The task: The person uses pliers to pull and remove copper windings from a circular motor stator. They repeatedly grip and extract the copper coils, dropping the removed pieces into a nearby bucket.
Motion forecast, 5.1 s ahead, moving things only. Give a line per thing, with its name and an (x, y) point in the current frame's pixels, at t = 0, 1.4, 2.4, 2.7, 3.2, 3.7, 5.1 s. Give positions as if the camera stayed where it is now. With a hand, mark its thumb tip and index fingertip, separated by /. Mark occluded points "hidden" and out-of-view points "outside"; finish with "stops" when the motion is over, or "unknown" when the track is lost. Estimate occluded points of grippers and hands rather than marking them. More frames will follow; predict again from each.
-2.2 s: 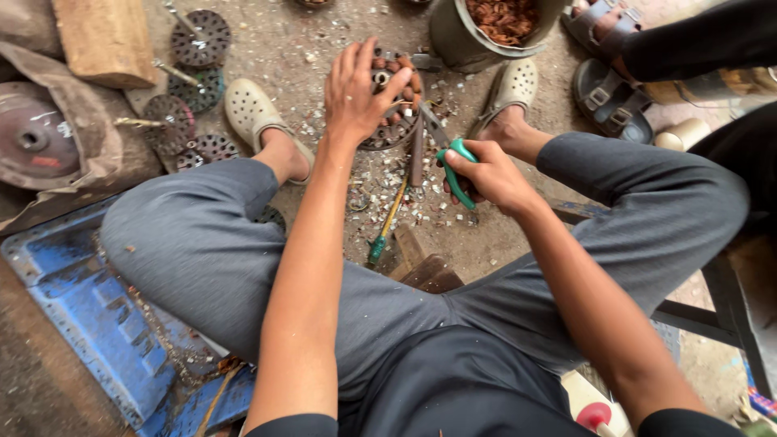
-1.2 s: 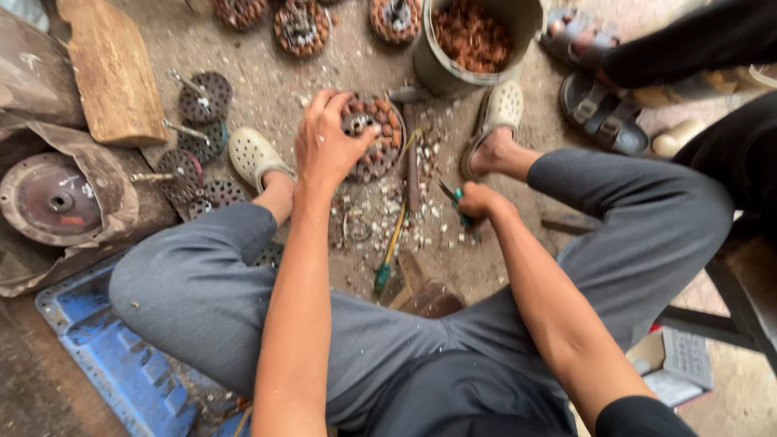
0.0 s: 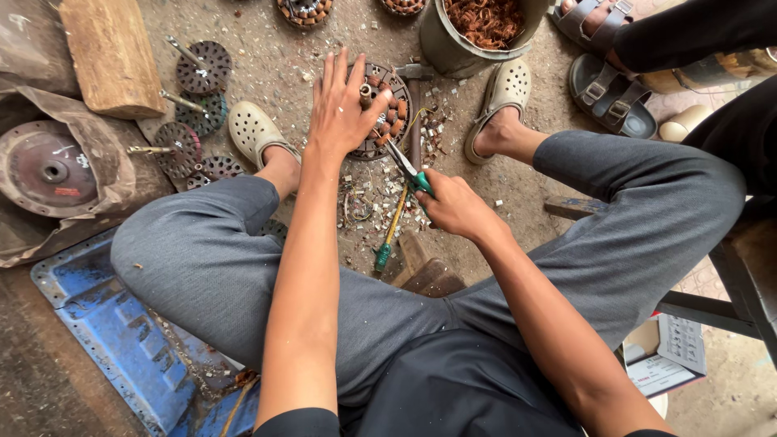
green-handled pliers: (415, 177) (416, 148) (420, 170) (420, 160) (412, 170) (422, 156) (425, 154)
left hand: (388, 94)/(358, 52) (371, 76)/(347, 52) stops
right hand: (418, 191)/(427, 188) (433, 177)/(418, 130) (423, 161)/(409, 138) (438, 180)/(406, 132) (408, 165)/(404, 177) (414, 159)/(436, 166) (443, 164)/(439, 127)

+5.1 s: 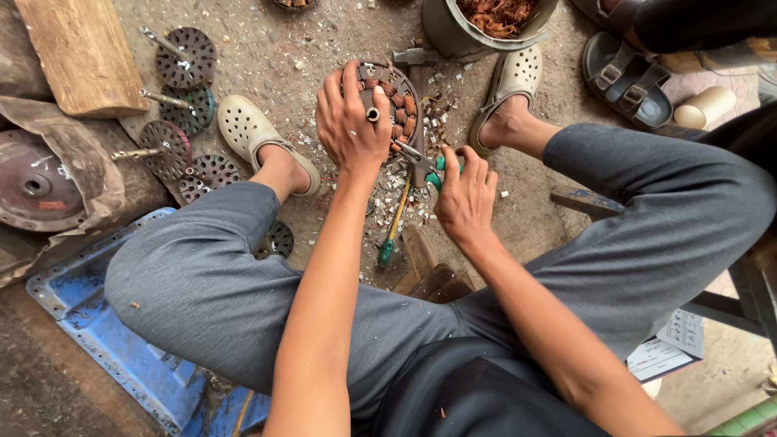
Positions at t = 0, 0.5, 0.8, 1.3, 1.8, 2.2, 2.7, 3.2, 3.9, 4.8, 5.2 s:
green-handled pliers: (432, 169) (432, 175) (432, 178) (391, 188) (370, 169) (395, 172) (393, 178) (391, 171) (370, 170) (359, 169) (326, 229)
copper-wound stator with shaft: (376, 110) (377, 112) (377, 107) (364, 105) (359, 78) (372, 92) (366, 93) (366, 89) (348, 84) (356, 86) (399, 61)
left hand: (377, 91)/(351, 62) (374, 91)/(351, 66) (380, 89)/(354, 60) (378, 90)/(361, 51) (368, 175)/(378, 176) (389, 189)/(413, 169) (409, 191)/(400, 200) (424, 182)/(410, 183) (394, 169)/(382, 173) (371, 176)/(366, 170) (344, 237)/(342, 231)
right hand: (450, 179)/(448, 142) (450, 200)/(455, 176) (455, 204)/(455, 181) (385, 233)/(403, 203) (374, 200)/(380, 167) (359, 83)/(361, 61) (339, 81)/(365, 99) (338, 65)/(349, 81) (314, 56)/(341, 73) (325, 53)/(341, 73) outside/(462, 13)

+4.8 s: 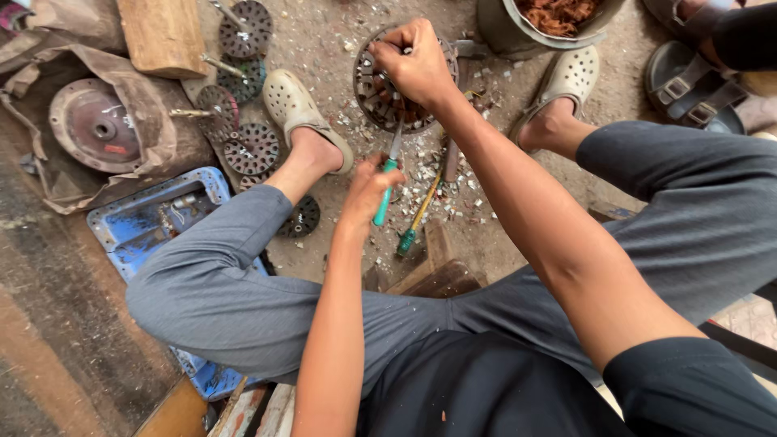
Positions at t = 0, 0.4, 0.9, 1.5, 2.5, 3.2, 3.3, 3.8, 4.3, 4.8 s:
green-handled pliers: (391, 164) (349, 220) (332, 213) (339, 212) (357, 126) (346, 131) (348, 129) (356, 118) (343, 130) (350, 120)
copper-wound stator with shaft: (401, 78) (449, 55) (446, 86) (400, 74) (403, 76) (403, 77) (408, 76) (407, 78) stops
left hand: (401, 173)/(398, 166) (365, 230)/(364, 224) (349, 224)/(347, 213) (355, 229)/(356, 207) (347, 150)/(343, 139) (341, 143)/(335, 140) (343, 140)/(337, 140) (348, 124)/(345, 122) (351, 139)/(353, 127) (344, 141)/(339, 126)
right hand: (372, 44)/(385, 66) outside/(522, 13) (503, 64)/(510, 94) (382, 40)/(400, 67) (379, 62)/(390, 74) (381, 62)/(396, 73) (381, 61)/(399, 71) (382, 61)/(413, 70) (377, 62)/(405, 73) (381, 64)/(410, 75)

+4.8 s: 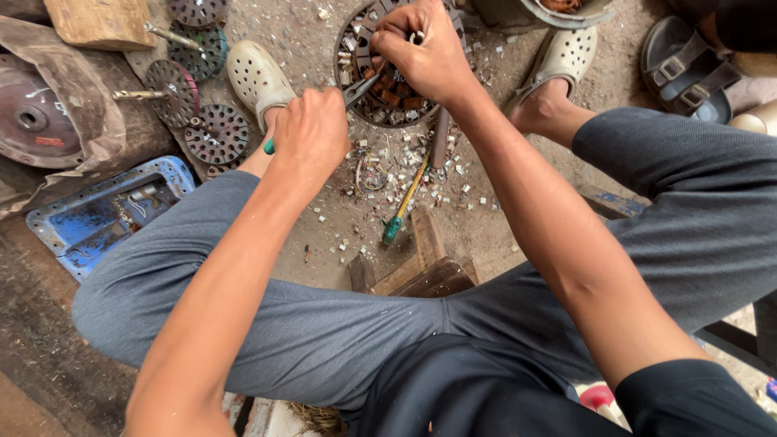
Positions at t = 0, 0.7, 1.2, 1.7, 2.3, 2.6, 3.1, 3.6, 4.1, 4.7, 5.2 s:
green-handled pliers: (340, 103) (356, 140) (370, 137) (384, 150) (399, 167) (395, 161) (399, 151) (402, 155) (397, 153) stops
copper-wound stator with shaft: (401, 59) (412, 54) (424, 44) (425, 52) (428, 62) (433, 60) (452, 56) (448, 59) stops
left hand: (333, 126)/(327, 110) (382, 173)/(363, 146) (375, 172)/(355, 160) (410, 187)/(399, 181) (414, 202)/(417, 193) (396, 200)/(408, 188) (401, 194)/(384, 150) (409, 187)/(388, 162) (397, 208)/(394, 182) (399, 183)/(381, 146) (415, 182)/(398, 186)
right hand: (374, 40)/(408, 54) (369, 51)/(405, 60) (394, 29)/(424, 54) (397, 44)/(428, 57) (418, 58)/(418, 68) (428, 39)/(438, 61) (433, 29)/(452, 58) (425, 36)/(439, 62) (417, 48)/(446, 63) (429, 37)/(424, 53) (421, 49)/(442, 70)

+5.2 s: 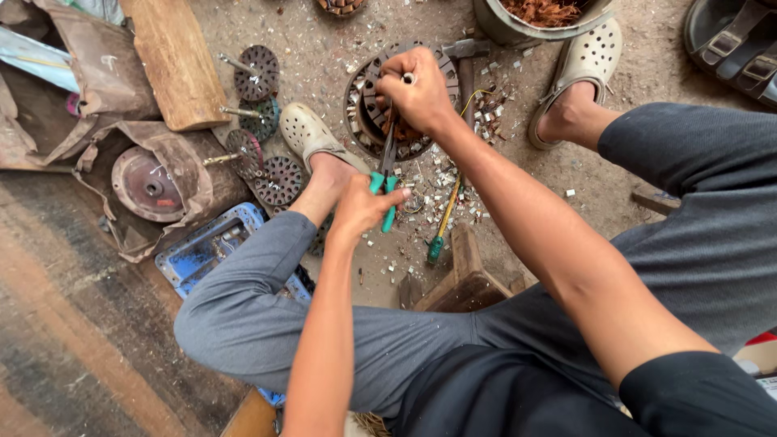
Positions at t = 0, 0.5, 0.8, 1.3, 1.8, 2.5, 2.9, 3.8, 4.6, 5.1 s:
green-handled pliers: (385, 174) (390, 176) (389, 180) (421, 196) (447, 175) (456, 192) (462, 142) (465, 133) (473, 142) (473, 112)
copper-wound stator with shaft: (412, 90) (406, 88) (403, 86) (396, 104) (375, 124) (388, 140) (376, 144) (382, 133) stops
left hand: (407, 194)/(395, 199) (410, 214)/(403, 205) (398, 224)/(395, 212) (455, 223)/(446, 217) (476, 181)/(483, 171) (409, 149)/(395, 91) (363, 132)/(358, 103) (391, 117)/(385, 86) (378, 121)/(380, 87) (381, 121)/(377, 88)
right hand: (383, 83)/(406, 96) (377, 97)/(406, 95) (375, 106)/(401, 99) (384, 112)/(408, 113) (383, 100)/(388, 93) (458, 224)/(471, 203) (482, 173)/(484, 135) (474, 131)/(482, 121) (563, 126)/(530, 114) (551, 41)/(518, 60)

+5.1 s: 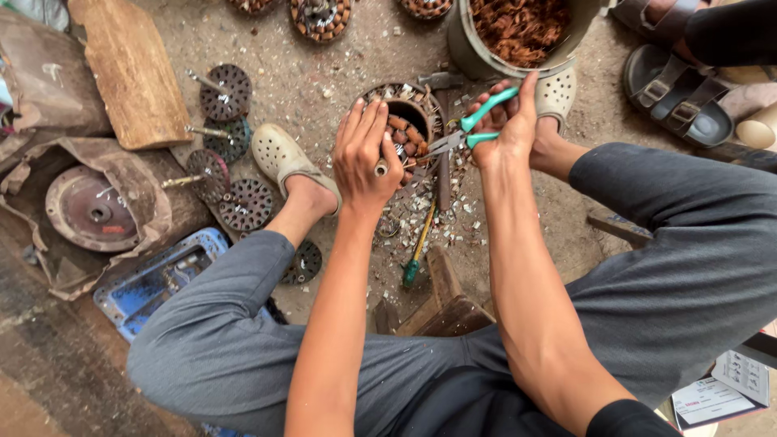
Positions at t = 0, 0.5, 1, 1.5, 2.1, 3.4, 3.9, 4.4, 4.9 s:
green-handled pliers: (465, 134) (475, 137) (482, 93) (477, 111) (470, 102) (481, 127) (493, 185) (476, 230) (486, 222)
copper-wound stator with shaft: (387, 148) (396, 146) (409, 127) (415, 153) (419, 144) (407, 151) (411, 154) (416, 176) (415, 175)
left hand: (384, 136)/(382, 104) (403, 132)/(393, 96) (425, 112)/(419, 79) (425, 140)/(407, 104) (432, 135)/(410, 97) (420, 137)/(415, 106) (425, 152)/(431, 118) (429, 179)/(447, 142) (425, 181)/(446, 143)
right hand: (538, 72)/(507, 88) (541, 83)/(523, 86) (546, 18)/(520, 33) (537, 31)/(507, 48) (514, 30)/(498, 37) (516, 144)/(513, 122) (517, 209)/(482, 200) (491, 228)/(488, 249) (478, 246)/(491, 249)

